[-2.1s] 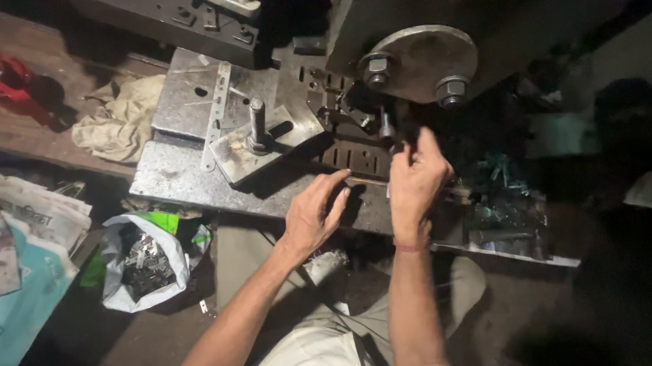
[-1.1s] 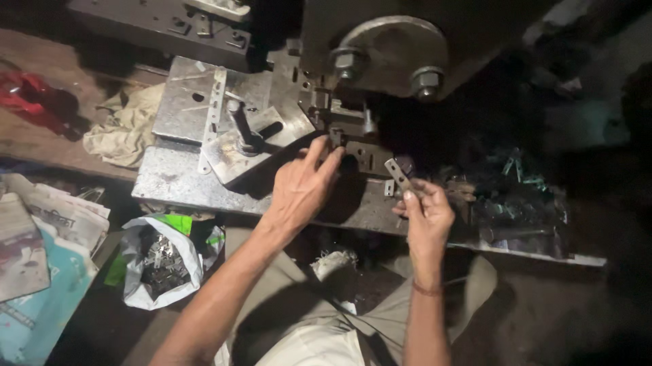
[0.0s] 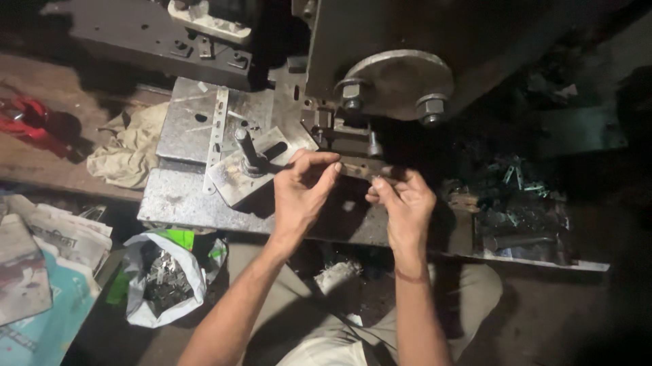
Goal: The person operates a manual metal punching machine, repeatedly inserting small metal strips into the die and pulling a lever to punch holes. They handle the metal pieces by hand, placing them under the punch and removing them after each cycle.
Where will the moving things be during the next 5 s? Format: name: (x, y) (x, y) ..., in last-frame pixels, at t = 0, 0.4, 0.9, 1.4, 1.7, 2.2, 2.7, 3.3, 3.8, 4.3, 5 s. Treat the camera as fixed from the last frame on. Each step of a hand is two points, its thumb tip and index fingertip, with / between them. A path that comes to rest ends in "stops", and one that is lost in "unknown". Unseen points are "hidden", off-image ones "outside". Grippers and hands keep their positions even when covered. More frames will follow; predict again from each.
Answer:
small punched metal strip: (357, 170) (355, 149) (355, 129) (348, 127) (346, 127) (348, 134) (348, 134) (348, 134) (348, 134) (348, 134) (322, 130)
small punched metal strip: hidden hidden hidden hidden hidden hidden (433, 216) (431, 209) (401, 221) (402, 192) (365, 148)
left hand: (339, 165)/(336, 157) (339, 179)/(338, 155) (349, 177)/(362, 147) (347, 178)/(358, 143) (341, 180)/(351, 136) (348, 223)/(360, 202) (351, 228)/(358, 214) (351, 229)/(354, 210) (404, 225)/(403, 220) (369, 217)/(361, 185) (345, 198)/(340, 178)
right hand: (378, 180)/(384, 172) (391, 145)/(404, 141) (387, 144)/(396, 138) (375, 145)/(381, 133) (383, 157)/(397, 142) (420, 255)/(440, 243) (417, 206)/(431, 207) (428, 221)/(435, 224) (399, 247)/(416, 227) (398, 210)/(411, 196) (380, 159)/(382, 154)

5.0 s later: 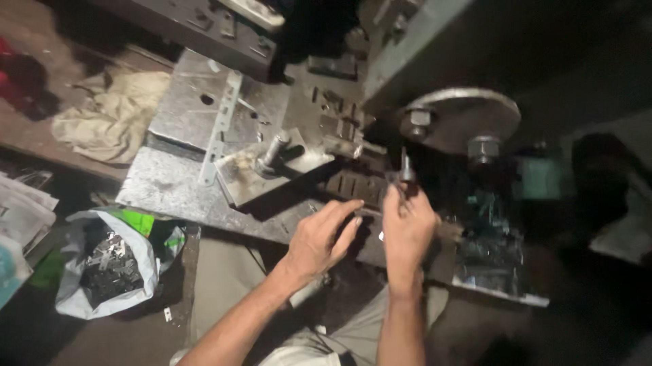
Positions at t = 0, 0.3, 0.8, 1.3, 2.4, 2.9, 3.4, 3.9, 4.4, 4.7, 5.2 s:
small punched metal strip: (348, 148) (317, 165) (317, 165) (317, 165) (317, 165) (317, 165) hidden hidden hidden hidden hidden
small punched metal strip: (393, 178) (394, 175) (374, 193) (373, 167) (368, 156) stops
small punched metal strip: hidden hidden hidden hidden (389, 240) (379, 249) (382, 281) (362, 267) (368, 258) (402, 178) (377, 188)
left hand: (359, 222)/(359, 201) (356, 221)/(358, 202) (365, 208)/(346, 169) (366, 217)/(376, 183) (360, 249)/(375, 235) (382, 261)/(382, 238) (305, 202)/(319, 179) (358, 266)/(358, 239) (357, 256)/(366, 233) (345, 256)/(359, 237) (345, 240)/(345, 217)
right hand: (395, 186)/(397, 181) (398, 192)/(401, 190) (392, 204)/(402, 197) (400, 169)/(404, 158) (383, 239)/(389, 241) (372, 265)/(376, 268) (383, 284)/(388, 285) (365, 278)/(368, 278) (365, 274)/(363, 275) (397, 186)/(405, 184) (384, 204)/(385, 197)

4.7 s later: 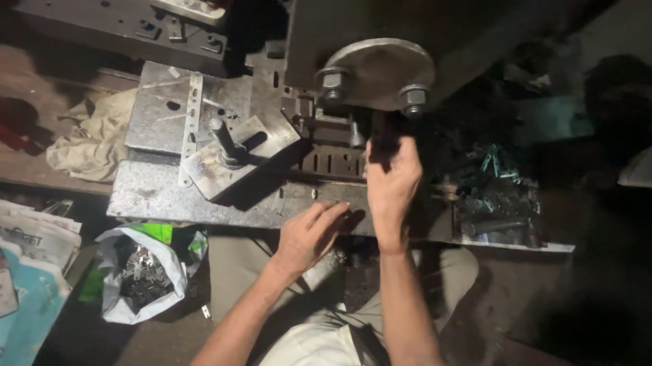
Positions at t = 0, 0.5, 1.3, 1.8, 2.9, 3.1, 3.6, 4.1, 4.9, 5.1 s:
small punched metal strip: (378, 137) (355, 153) (337, 140) (334, 118) stops
small punched metal strip: hidden hidden hidden hidden hidden hidden (406, 174) (372, 199) (381, 151) (373, 142)
left hand: (335, 225)/(343, 203) (327, 207)/(319, 184) (334, 179)/(334, 149) (322, 177)/(339, 139) (352, 242)/(362, 214) (354, 235)/(363, 213) (350, 233)/(356, 213) (375, 195)/(378, 188) (336, 192)/(321, 151) (314, 178)/(295, 139)
right hand: (373, 146)/(380, 142) (365, 167)/(364, 159) (366, 133)/(367, 129) (351, 131)/(364, 117) (392, 209)/(404, 200) (385, 188)/(397, 188) (401, 166)/(404, 165) (380, 208)/(383, 198) (373, 144)/(379, 145) (363, 138)/(369, 139)

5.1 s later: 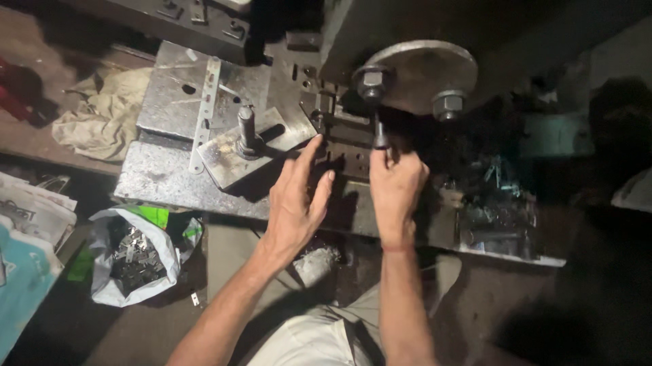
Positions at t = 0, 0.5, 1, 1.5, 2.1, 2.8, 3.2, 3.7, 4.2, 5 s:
small punched metal strip: (351, 118) (345, 118) (327, 157) hidden hidden hidden hidden hidden hidden hidden
small punched metal strip: (391, 145) (392, 154) (399, 178) (386, 163) (348, 125) (350, 124) (350, 119) stops
small punched metal strip: hidden hidden hidden hidden hidden hidden hidden (403, 190) (390, 221) (396, 162)
left hand: (329, 176)/(314, 136) (344, 143)/(335, 103) (324, 184)/(341, 161) (302, 206)/(316, 191) (321, 178)/(348, 140) (322, 172)/(342, 129) (336, 219)/(362, 186) (350, 244)/(367, 225) (387, 215)/(387, 200) (365, 229)/(367, 213)
right hand: (380, 140)/(386, 142) (387, 151)/(387, 151) (398, 184)/(399, 179) (386, 164)/(396, 159) (369, 138)/(378, 133) (395, 155)/(407, 144) (422, 214)/(431, 206) (402, 195)/(409, 195) (391, 233)/(397, 227) (394, 179)/(403, 165)

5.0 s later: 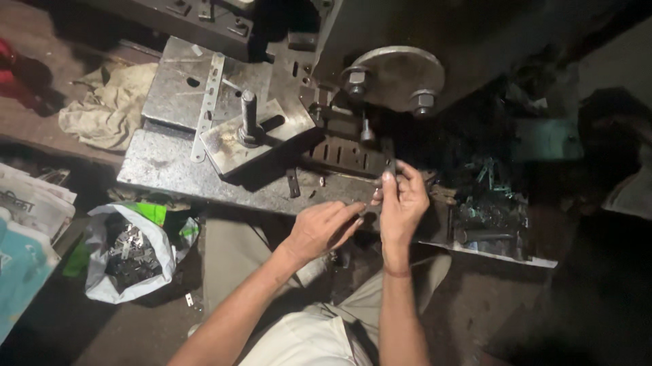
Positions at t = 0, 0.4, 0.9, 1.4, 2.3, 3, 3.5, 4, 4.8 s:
small punched metal strip: (343, 111) (343, 111) (343, 111) (332, 130) hidden hidden hidden hidden (312, 182)
small punched metal strip: (388, 159) (386, 132) (381, 141) (393, 172) (359, 189) (344, 133) (344, 115) (349, 117) (342, 115)
left hand: (359, 222)/(360, 206) (356, 226)/(357, 208) (355, 227)/(354, 210) (316, 175)/(326, 144) (337, 199)/(329, 176) (334, 169)/(339, 140) (325, 164)/(344, 125) (327, 160)/(342, 125) (364, 240)/(377, 220)
right hand: (387, 174)/(394, 161) (381, 142)/(387, 146) (372, 139)/(374, 144) (390, 188)/(395, 180) (373, 196)/(382, 188) (375, 135)/(378, 132) (363, 133)/(367, 132) (390, 143)/(402, 136) (414, 191)/(440, 181)

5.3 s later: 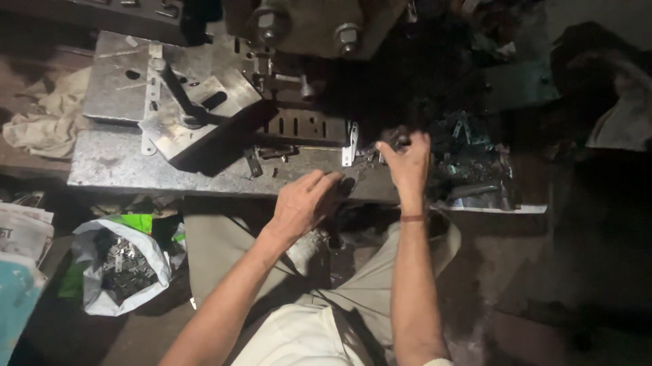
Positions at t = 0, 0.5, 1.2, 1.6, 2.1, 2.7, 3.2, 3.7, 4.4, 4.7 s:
small punched metal strip: (288, 78) (288, 78) (288, 78) (288, 78) (273, 79) (283, 120) (265, 150) hidden hidden hidden
small punched metal strip: (398, 140) (340, 172) (332, 104) (330, 93) (314, 100) (358, 146) (366, 178) (334, 175) (295, 100) (291, 81)
left hand: (331, 204)/(339, 174) (338, 162)/(340, 156) (295, 169)/(280, 134) (262, 125)/(240, 88) (270, 106)/(238, 60) (277, 144)/(284, 124) (267, 156)/(263, 140) (321, 172)/(320, 160) (287, 139)/(287, 106) (279, 137)/(293, 91)
right hand: (383, 141)/(401, 133) (344, 197)/(357, 172) (321, 93)/(328, 106) (326, 96)/(327, 92) (332, 112)/(332, 107) (367, 160)/(369, 150) (368, 180)/(372, 170) (346, 185)/(349, 171) (332, 98)/(336, 92) (317, 97)/(330, 78)

